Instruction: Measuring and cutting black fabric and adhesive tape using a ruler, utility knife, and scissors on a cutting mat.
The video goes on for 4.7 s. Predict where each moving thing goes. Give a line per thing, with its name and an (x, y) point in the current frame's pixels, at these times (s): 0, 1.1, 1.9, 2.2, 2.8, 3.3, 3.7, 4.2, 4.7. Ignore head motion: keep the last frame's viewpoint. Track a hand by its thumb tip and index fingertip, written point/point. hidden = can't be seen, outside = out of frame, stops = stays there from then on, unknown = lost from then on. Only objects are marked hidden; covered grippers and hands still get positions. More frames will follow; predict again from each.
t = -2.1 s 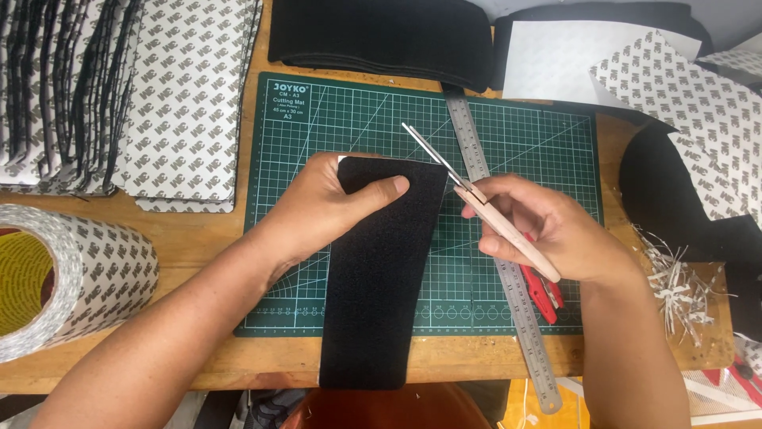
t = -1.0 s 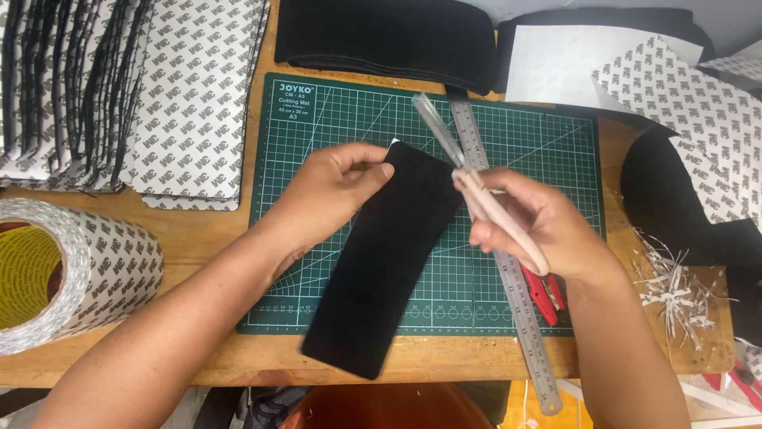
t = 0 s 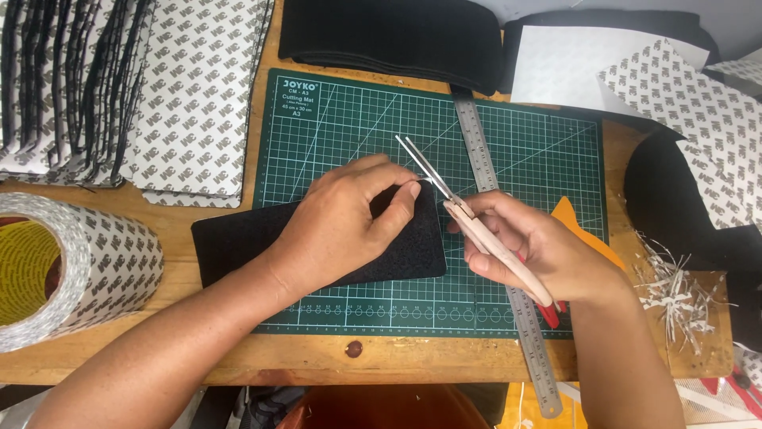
pink-handled scissors: (461, 211) (454, 210) (456, 213) (461, 214) (468, 214) (470, 219) (483, 217) (475, 225) (474, 225)
left hand: (413, 190)/(416, 194) (413, 193)/(419, 196) (414, 195)/(417, 202) (417, 203)/(408, 186) (411, 204)/(401, 203) (414, 209)/(405, 210) (416, 212)/(405, 210) (418, 218)/(406, 218) (418, 219)/(407, 218)
right hand: (471, 265)/(452, 220) (465, 264)/(447, 216) (467, 265)/(450, 223) (474, 264)/(456, 221) (480, 265)/(460, 223) (484, 272)/(465, 227) (499, 270)/(474, 232) (493, 279)/(467, 235) (492, 280)/(468, 239)

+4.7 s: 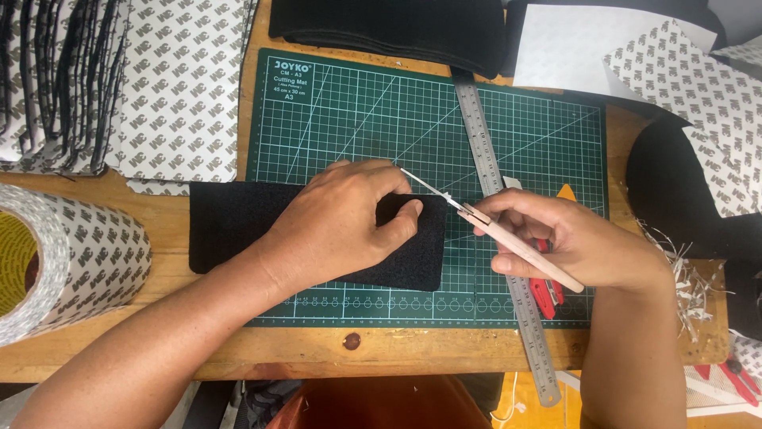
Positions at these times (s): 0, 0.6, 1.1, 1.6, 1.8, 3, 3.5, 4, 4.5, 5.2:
pink-handled scissors: (475, 214) (473, 208) (488, 168) (509, 192) (510, 209) (496, 218) (496, 218) (491, 212) (494, 186) (455, 191)
black fabric piece with adhesive backing: (317, 235) (318, 234) (348, 241) (347, 233) (344, 234) (338, 237) (335, 236) (333, 233) stops
left hand: (418, 208)/(406, 207) (417, 200)/(405, 199) (405, 184)/(408, 151) (414, 200)/(444, 169) (422, 201)/(440, 175) (419, 207)/(416, 201) (419, 206)/(417, 201) (414, 199)/(408, 200) (410, 182)/(415, 165) (427, 198)/(429, 194)
right hand: (493, 270)/(469, 228) (491, 260)/(468, 217) (484, 228)/(488, 162) (522, 253)/(502, 191) (526, 267)/(499, 211) (514, 273)/(487, 219) (511, 273)/(489, 219) (510, 267)/(486, 218) (493, 246)/(497, 175) (488, 217)/(478, 165)

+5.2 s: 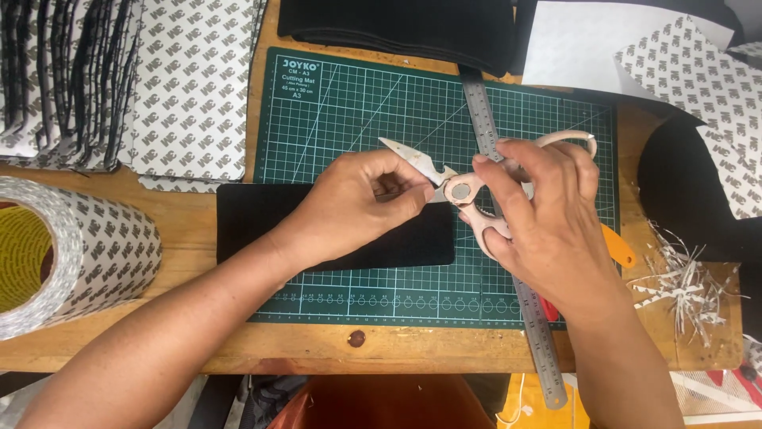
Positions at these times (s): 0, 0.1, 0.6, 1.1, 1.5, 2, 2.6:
pink-handled scissors: (461, 191) (462, 191) (500, 176) (539, 132) (532, 130) (541, 125) (524, 128)
left hand: (432, 198)/(434, 194) (429, 192)/(434, 193) (409, 156)/(413, 174) (430, 178)/(424, 191) (434, 197)/(419, 225) (563, 317)/(555, 313) (708, 321)/(726, 320)
right hand: (494, 218)/(483, 165) (494, 219)/(485, 164) (483, 200)/(530, 143) (506, 180)/(559, 115) (504, 177)/(549, 118) (514, 169)/(562, 117) (502, 176)/(538, 122)

